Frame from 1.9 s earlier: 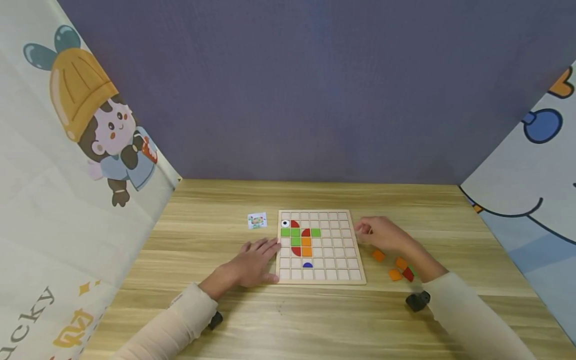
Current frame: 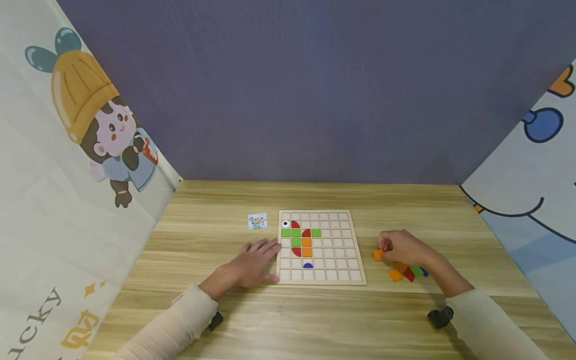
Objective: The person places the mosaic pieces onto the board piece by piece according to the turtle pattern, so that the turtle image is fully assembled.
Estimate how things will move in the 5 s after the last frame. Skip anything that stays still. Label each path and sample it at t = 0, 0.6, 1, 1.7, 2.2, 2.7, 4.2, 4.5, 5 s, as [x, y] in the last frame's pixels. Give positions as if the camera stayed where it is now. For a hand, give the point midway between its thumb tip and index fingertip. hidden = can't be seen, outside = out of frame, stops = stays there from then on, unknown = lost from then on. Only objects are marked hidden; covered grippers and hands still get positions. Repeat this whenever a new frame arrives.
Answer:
orange square tile: [378, 254] [371, 248] [364, 244] [345, 240] [329, 239] [320, 241] stops
right hand: [384, 257] [378, 248] [371, 244] [349, 239] [334, 238] [325, 241] [327, 239] [334, 238] [353, 235]

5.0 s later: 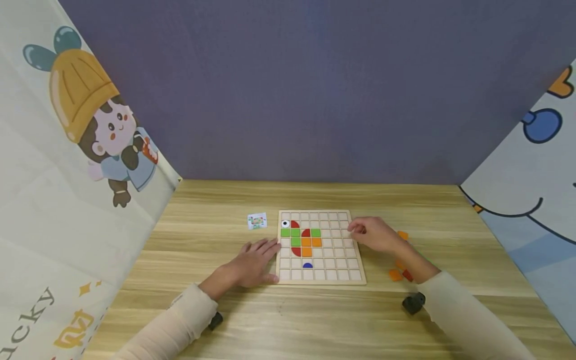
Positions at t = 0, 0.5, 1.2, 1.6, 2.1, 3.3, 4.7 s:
green square tile: [413, 254] [413, 254] [413, 254] [413, 254] [413, 252] [391, 240] [338, 242]
right hand: [353, 235] [375, 235] [405, 244] [416, 254] [417, 256] [396, 240] [344, 242]

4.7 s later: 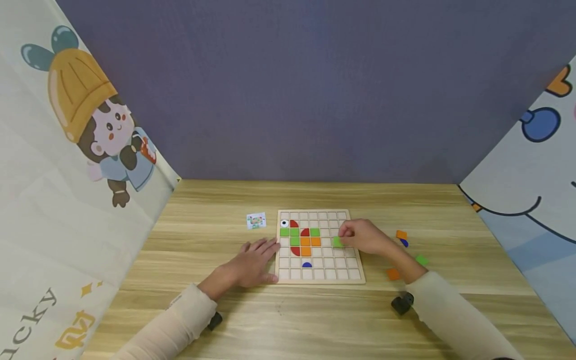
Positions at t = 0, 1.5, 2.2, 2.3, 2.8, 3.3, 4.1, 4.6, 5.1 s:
green square tile: [337, 242] [317, 251] stops
right hand: [343, 242] [322, 251] [330, 244] [333, 242] [343, 234] [364, 224] [398, 229] [403, 233] [403, 236]

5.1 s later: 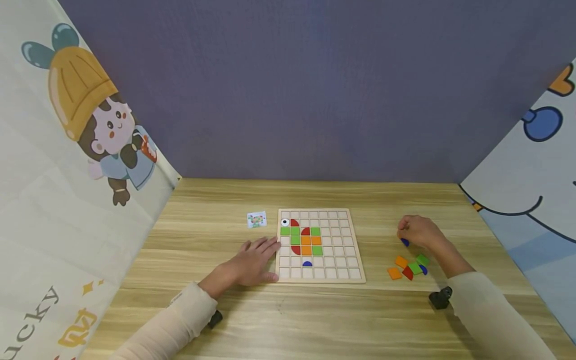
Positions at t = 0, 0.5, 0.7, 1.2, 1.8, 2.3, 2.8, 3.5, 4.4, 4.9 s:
orange square tile: hidden [400, 237] [400, 237] [389, 232] [371, 228] [354, 228] [341, 230] [326, 232] stops
right hand: [403, 235] [404, 234] [403, 234] [392, 228] [376, 225] [359, 226] [345, 228] [330, 230] [335, 227] [351, 228]

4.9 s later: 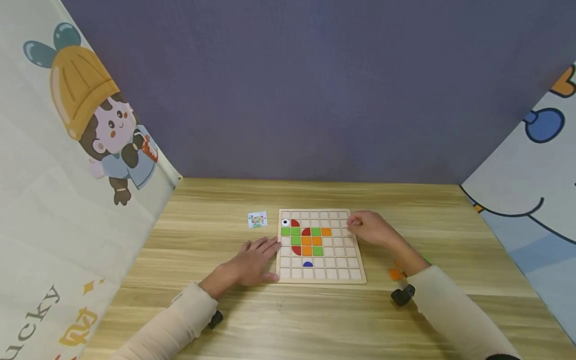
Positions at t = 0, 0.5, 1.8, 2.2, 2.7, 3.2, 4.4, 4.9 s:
green square tile: [423, 261] [423, 261] [423, 261] [423, 261] [423, 260] [425, 257] [389, 238] [369, 233]
right hand: [351, 228] [365, 233] [418, 252] [430, 260] [430, 263] [431, 261] [394, 235] [374, 232]

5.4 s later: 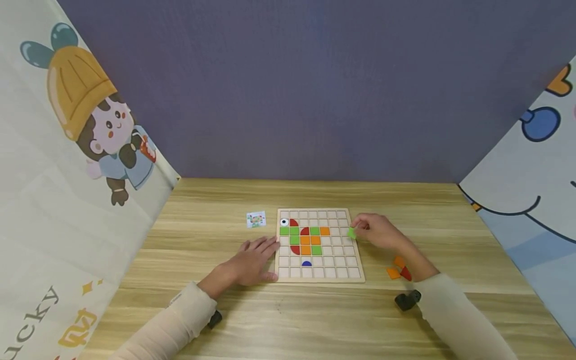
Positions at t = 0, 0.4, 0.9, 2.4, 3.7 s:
green square tile: [352, 233] [341, 235] [329, 240] stops
right hand: [356, 231] [343, 231] [331, 237] [338, 236] [387, 257]

